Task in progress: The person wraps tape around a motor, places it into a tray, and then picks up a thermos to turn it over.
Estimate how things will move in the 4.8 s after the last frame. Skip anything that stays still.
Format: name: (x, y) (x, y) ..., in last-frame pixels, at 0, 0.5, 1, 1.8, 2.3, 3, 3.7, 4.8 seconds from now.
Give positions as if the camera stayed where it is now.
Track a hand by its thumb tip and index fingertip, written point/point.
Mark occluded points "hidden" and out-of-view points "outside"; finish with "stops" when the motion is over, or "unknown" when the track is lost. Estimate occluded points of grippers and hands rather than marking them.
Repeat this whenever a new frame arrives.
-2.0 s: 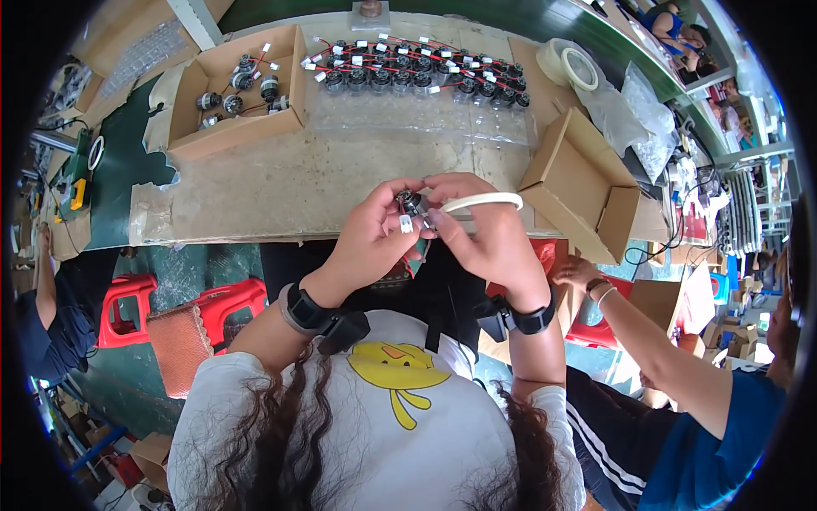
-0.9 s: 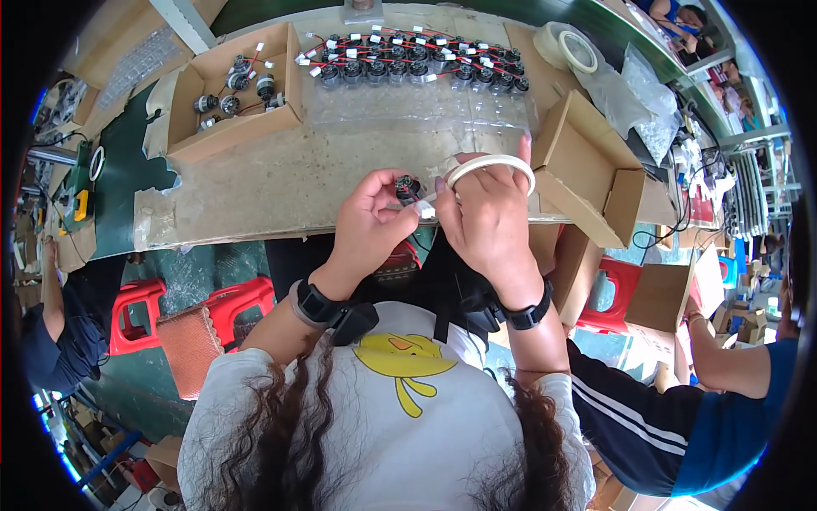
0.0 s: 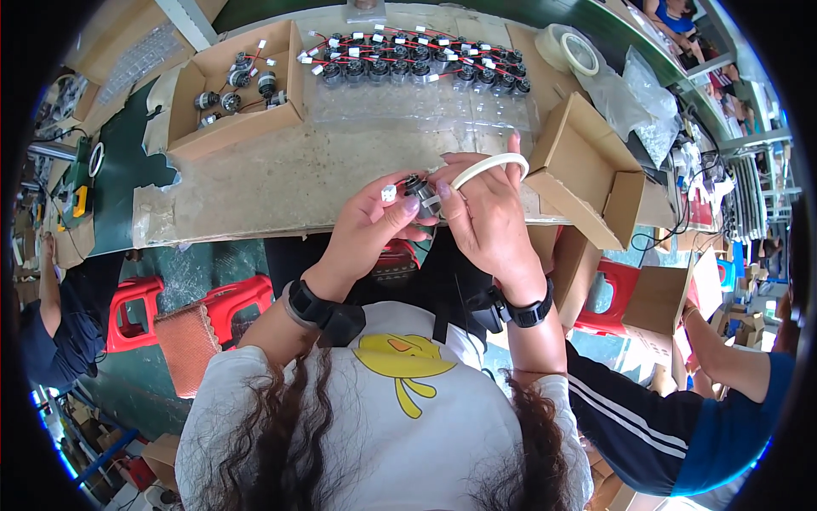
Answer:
black and silver motor with red wire: (420, 192) (413, 192) (406, 194) (411, 197) (401, 190) (396, 193) (404, 193) (404, 196)
thin white tape roll: (490, 169) (488, 174) (463, 175) (476, 171) (481, 174) (466, 171) (473, 180) (469, 185)
right hand: (447, 185)/(439, 185) (442, 187)/(441, 182) (428, 194)/(424, 185) (431, 191)/(434, 180) (435, 191)/(433, 182) (424, 189)/(426, 181) (427, 186)/(427, 181) (427, 194)/(428, 185)

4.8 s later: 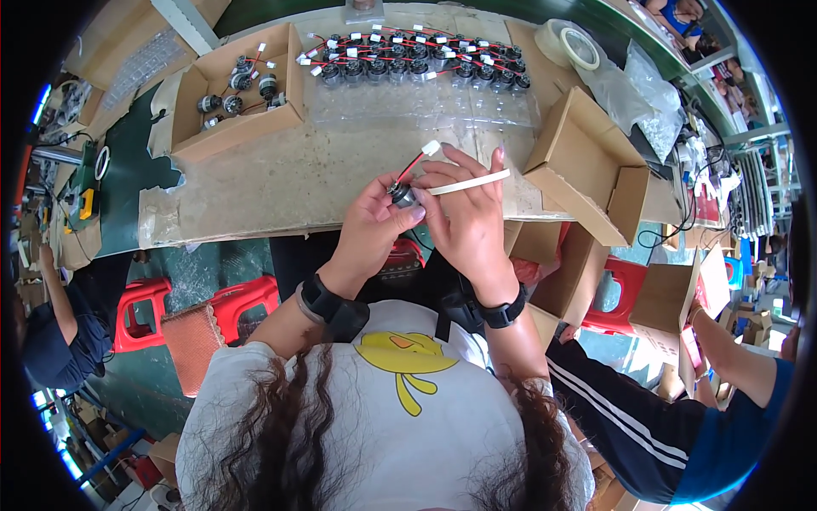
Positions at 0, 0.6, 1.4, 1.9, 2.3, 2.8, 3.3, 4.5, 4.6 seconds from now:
thin white tape roll: (468, 183) (483, 183) (486, 183) (476, 187) (480, 185) (482, 182) (477, 186) (486, 188) (488, 190)
left hand: (416, 210)/(412, 171) (412, 215)/(413, 174) (412, 220)/(411, 182) (411, 213)/(410, 176) (411, 220)/(415, 182) (403, 211)/(405, 177) (401, 214)/(408, 180) stops

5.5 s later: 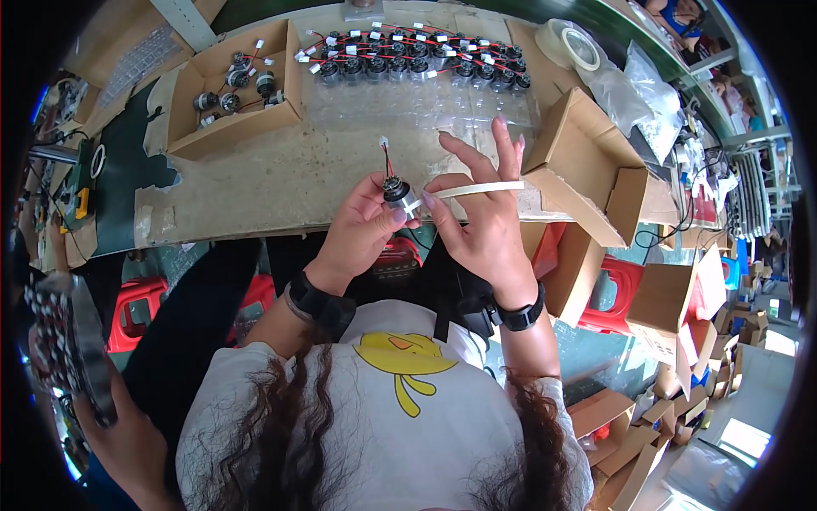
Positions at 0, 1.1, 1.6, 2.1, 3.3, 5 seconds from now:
thin white tape roll: (480, 189) (474, 196) (488, 199) (478, 206) (509, 182) (539, 252)
left hand: (395, 209)/(400, 179) (403, 209)/(410, 174) (410, 214)/(404, 173) (410, 218)/(414, 177) (411, 223)/(415, 190) (476, 72)/(486, 66)
right hand: (436, 199)/(432, 192) (426, 198)/(425, 190) (438, 202)/(439, 193) (429, 203)/(429, 196) (463, 178)/(462, 173) (500, 245)/(502, 240)

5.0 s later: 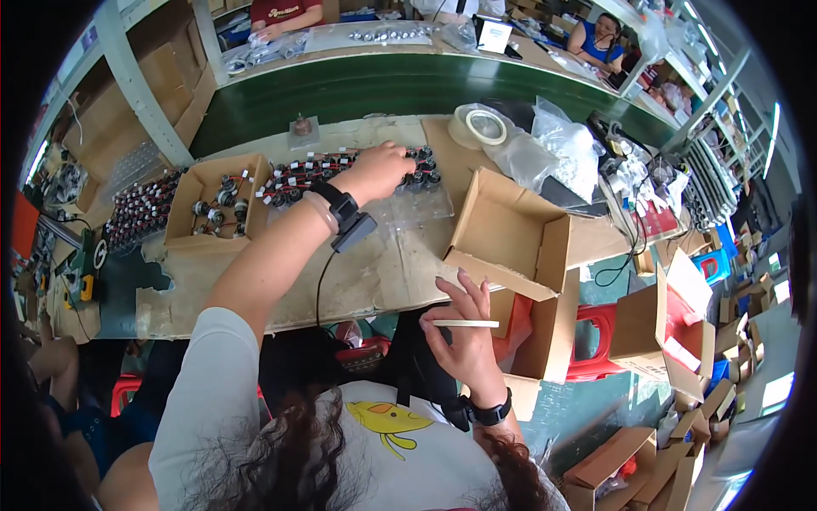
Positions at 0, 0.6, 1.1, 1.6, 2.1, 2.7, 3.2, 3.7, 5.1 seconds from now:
thin white tape roll: (465, 323) (467, 313) (461, 219) (452, 235) (428, 251) (423, 247) (408, 240) (404, 229) (416, 244)
black and silver motor with red wire: hidden (410, 175) (381, 216) (380, 228) (340, 245) (347, 254) (349, 259) (348, 259) (348, 275)
left hand: (398, 180)/(405, 172) (402, 165)/(406, 162) (369, 212)/(375, 197) (348, 235)/(366, 211) (358, 255)/(359, 221) (363, 267)/(367, 236) (360, 275)/(369, 242) (359, 274)/(366, 243) (355, 285)/(363, 257)
right hand: (429, 325)/(428, 320) (428, 314)/(431, 307) (408, 237)/(424, 201) (401, 246)/(412, 219) (388, 249)/(386, 234) (388, 262)/(386, 248) (384, 270)/(377, 253) (382, 268)/(375, 249) (371, 267)/(376, 262)

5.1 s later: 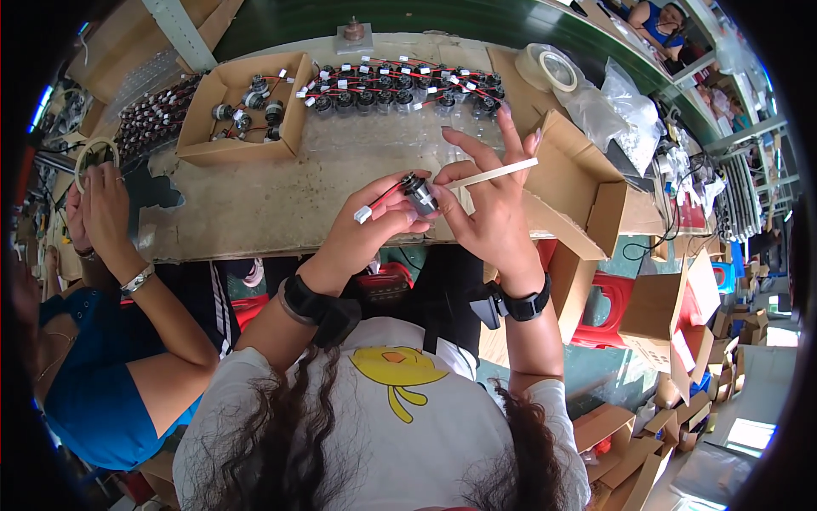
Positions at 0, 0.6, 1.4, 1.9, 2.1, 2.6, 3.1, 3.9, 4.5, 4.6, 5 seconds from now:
thin white tape roll: (493, 172) (486, 174) (467, 187) (473, 185) (464, 191) (474, 182) (465, 193) (472, 192) (462, 181) (463, 179) (463, 193)
black and silver motor with red wire: (420, 194) (416, 200) (394, 196) (400, 203) (396, 203) (389, 206) (394, 210) (388, 207) (385, 204) (386, 205) (391, 207)
left hand: (413, 207)/(423, 176) (414, 214)/(413, 183) (401, 211)/(398, 177) (399, 220)/(399, 188) (399, 216)/(399, 185) (395, 221)/(393, 187) (396, 222)/(396, 189) (390, 220)/(389, 191) (393, 220)/(391, 188) stops
right hand: (436, 189)/(443, 183) (435, 188)/(438, 187) (420, 200)/(421, 193) (423, 195)/(426, 191) (414, 196)/(414, 189) (423, 198)/(427, 190) (411, 197)/(417, 195) (423, 200)/(425, 195) (421, 200)/(424, 193) (422, 200)/(426, 195) (413, 196)/(421, 190)

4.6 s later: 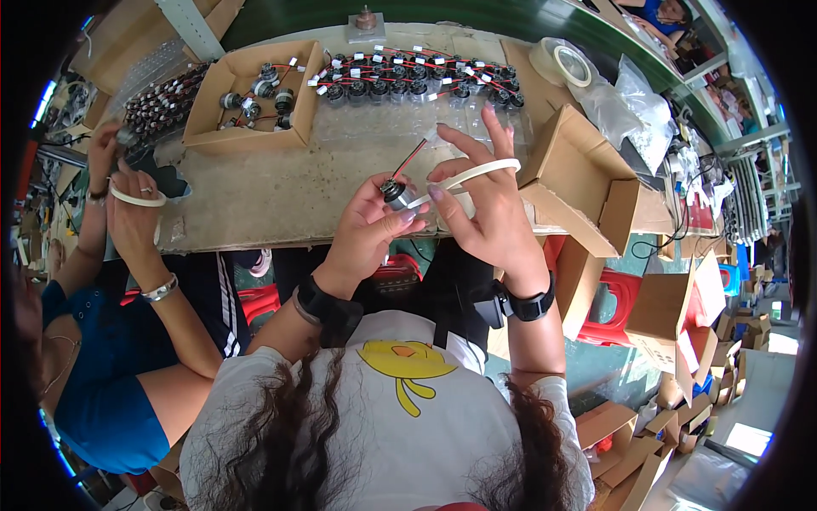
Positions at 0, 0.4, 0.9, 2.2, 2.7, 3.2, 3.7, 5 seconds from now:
thin white tape roll: (480, 172) (479, 186) (482, 178) (478, 191) (472, 189) (485, 184) (470, 193) (469, 186)
right hand: (437, 193)/(442, 187) (428, 188)/(437, 182) (436, 194)/(441, 186) (425, 193)/(436, 192) (424, 193)/(431, 190) (433, 190)/(442, 185) (422, 187)/(427, 186) (425, 206)/(427, 196)

